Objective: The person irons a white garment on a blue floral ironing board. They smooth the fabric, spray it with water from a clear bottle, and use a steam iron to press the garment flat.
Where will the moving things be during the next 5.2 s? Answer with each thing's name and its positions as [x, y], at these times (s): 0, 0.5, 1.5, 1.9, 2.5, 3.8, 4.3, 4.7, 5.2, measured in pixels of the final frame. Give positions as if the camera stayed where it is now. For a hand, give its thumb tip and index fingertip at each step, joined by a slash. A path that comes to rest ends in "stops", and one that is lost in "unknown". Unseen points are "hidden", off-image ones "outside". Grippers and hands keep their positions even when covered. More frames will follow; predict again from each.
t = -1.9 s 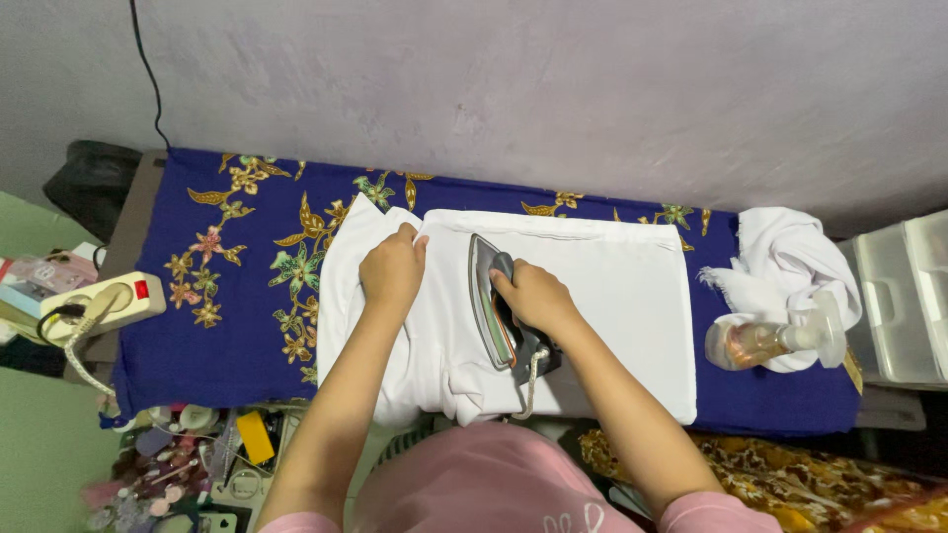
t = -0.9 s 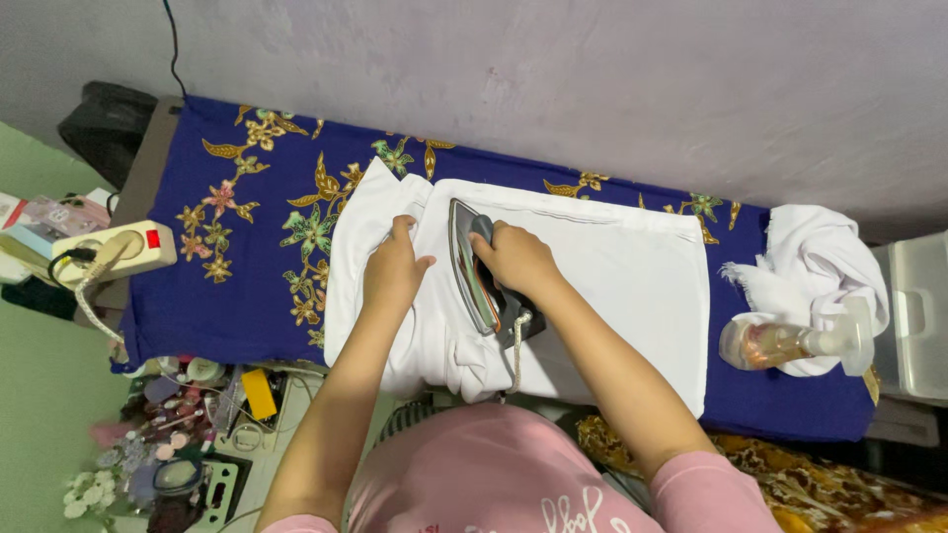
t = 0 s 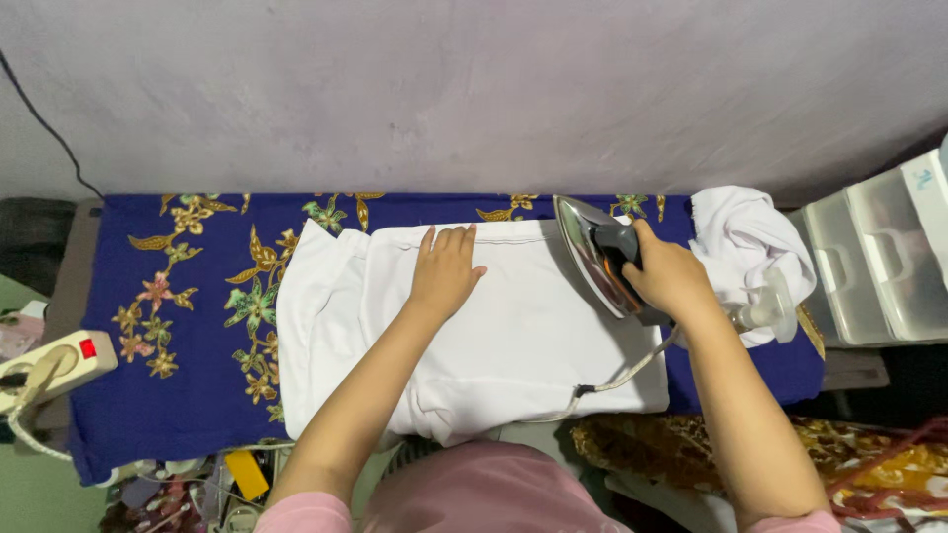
steam iron: [604, 259] [539, 239] [539, 234] [519, 239] [498, 238] [475, 240] [447, 245] [436, 245] [447, 244]
left hand: [484, 269]/[470, 225] [447, 275]/[433, 252] [388, 254]/[390, 249] [385, 253]/[391, 251] [379, 253]/[373, 242] [356, 266]/[361, 261] [330, 262]/[343, 265] stops
right hand: [627, 268]/[637, 229] [516, 222]/[548, 211] [510, 231]/[534, 212] [491, 236]/[514, 211] [467, 239]/[489, 210] [445, 239]/[470, 215] [418, 250]/[444, 232] [407, 247]/[431, 229] [417, 244]/[446, 230]

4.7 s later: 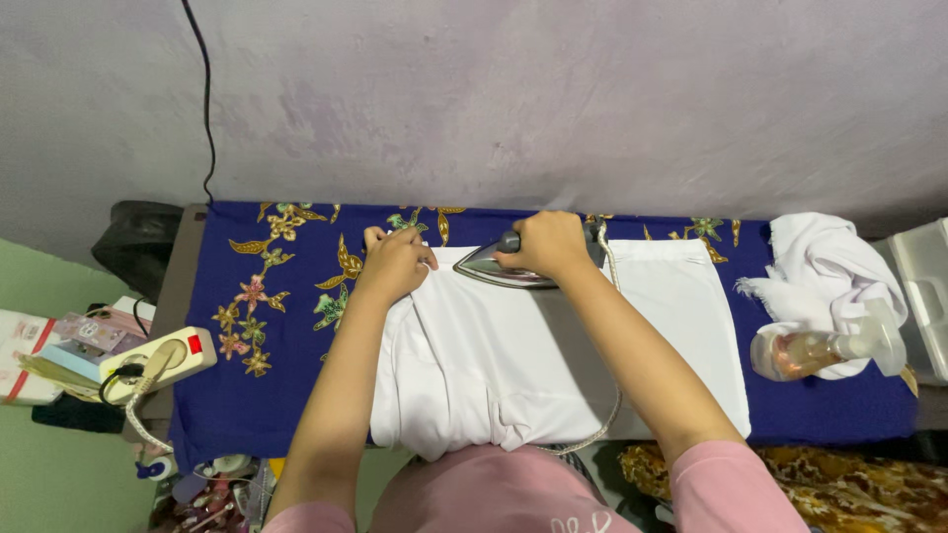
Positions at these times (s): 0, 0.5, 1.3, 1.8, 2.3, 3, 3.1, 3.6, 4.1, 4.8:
steam iron: [526, 259] [537, 259] [573, 259] [654, 277] [726, 269] [689, 234] [689, 235] [675, 266] [706, 296] [736, 272]
left hand: [419, 266]/[433, 270] [421, 264]/[437, 268] [422, 263]/[436, 268] [465, 253]/[468, 248] [600, 280]/[602, 259] [545, 286]/[520, 246] [544, 286]/[515, 246] [535, 286]/[517, 250] [575, 262]/[584, 244] [621, 264]/[633, 264]
right hand: [499, 259]/[521, 244] [508, 257]/[536, 245] [544, 253]/[571, 230] [627, 266]/[658, 244] [708, 238]/[741, 240] [657, 249]/[690, 237] [651, 253]/[682, 240] [652, 258]/[673, 238] [680, 291]/[703, 275] [713, 257]/[744, 253]

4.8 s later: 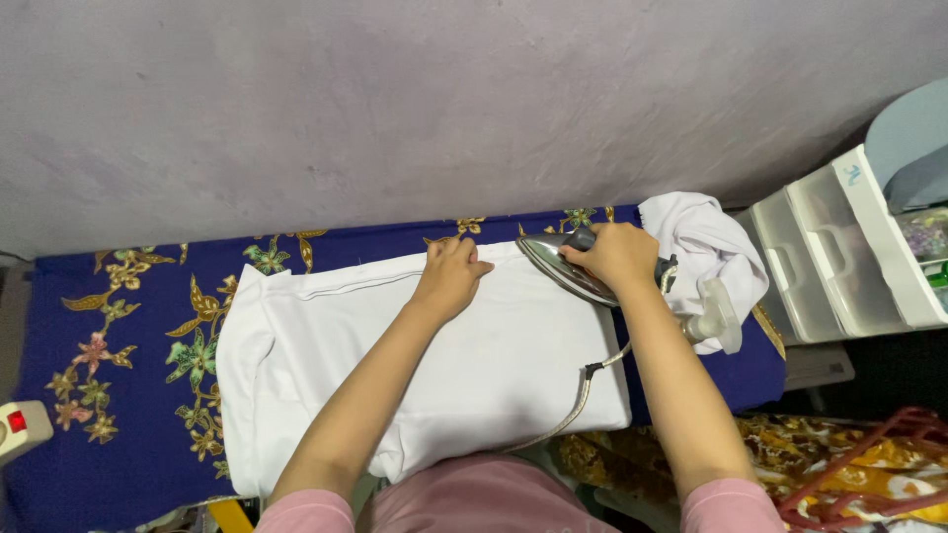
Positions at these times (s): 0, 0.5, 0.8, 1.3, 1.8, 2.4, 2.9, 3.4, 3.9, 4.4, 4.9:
steam iron: [587, 265] [574, 280] [548, 274] [520, 301] [542, 313] [474, 337] [487, 332] [559, 323] [586, 331] [592, 324] [586, 341]
left hand: [478, 274]/[492, 272] [419, 274]/[428, 259] [384, 285]/[387, 277] [411, 333]/[397, 294] [402, 368]/[365, 294] [372, 382]/[328, 297] [367, 383]/[357, 297] [465, 350]/[458, 287] [495, 351]/[491, 288] [501, 358]/[497, 305] [466, 354]/[448, 299]
right hand: [562, 254]/[593, 245] [549, 280]/[574, 258] [525, 268]/[548, 250] [497, 310]/[517, 285] [521, 317]/[548, 300] [453, 354]/[475, 328] [461, 333]/[491, 321] [543, 304]/[576, 302] [584, 304]/[609, 314] [595, 293]/[609, 323] [585, 306]/[607, 323]

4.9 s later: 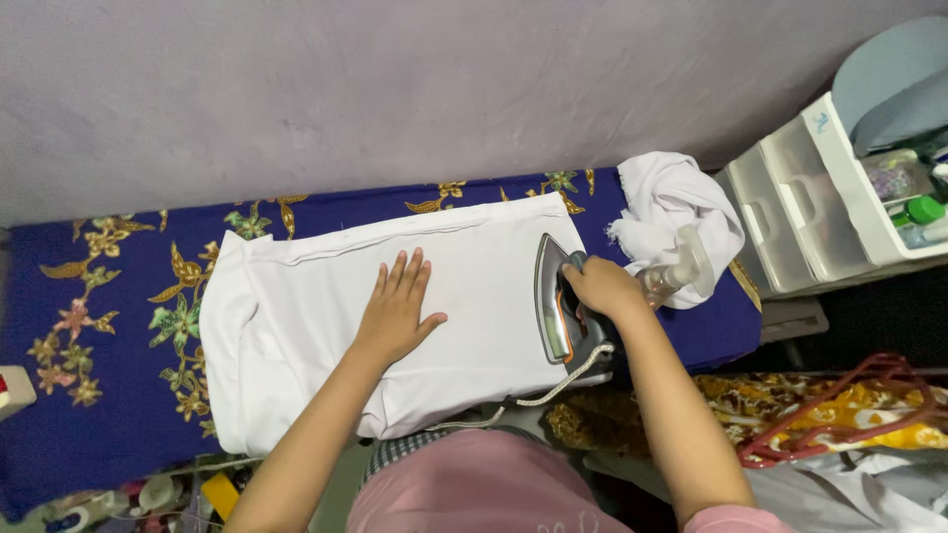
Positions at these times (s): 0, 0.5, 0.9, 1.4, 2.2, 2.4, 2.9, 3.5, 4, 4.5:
steam iron: [566, 302] [491, 304] [408, 315] [315, 329] [391, 343] [435, 345] [531, 303] [513, 321] [205, 296] [46, 299]
white collared shirt: [406, 317] [406, 317] [396, 319] [405, 316] [352, 339] stops
left hand: [446, 317]/[426, 263] [348, 329]/[323, 285] [235, 335]/[170, 314] [240, 328]/[232, 313] [285, 355]/[238, 322] [358, 352]/[335, 302] [434, 339]/[406, 290] [397, 329]/[361, 286] [154, 392]/[129, 378] [101, 427]/[97, 416]
right hand: [564, 267]/[586, 284] [476, 270]/[503, 282] [381, 286]/[413, 290] [288, 304]/[329, 305] [363, 364]/[400, 330] [405, 351]/[445, 331] [508, 290]/[542, 281] [484, 298]/[519, 294] [232, 322]/[233, 287] [85, 334]/[94, 311]

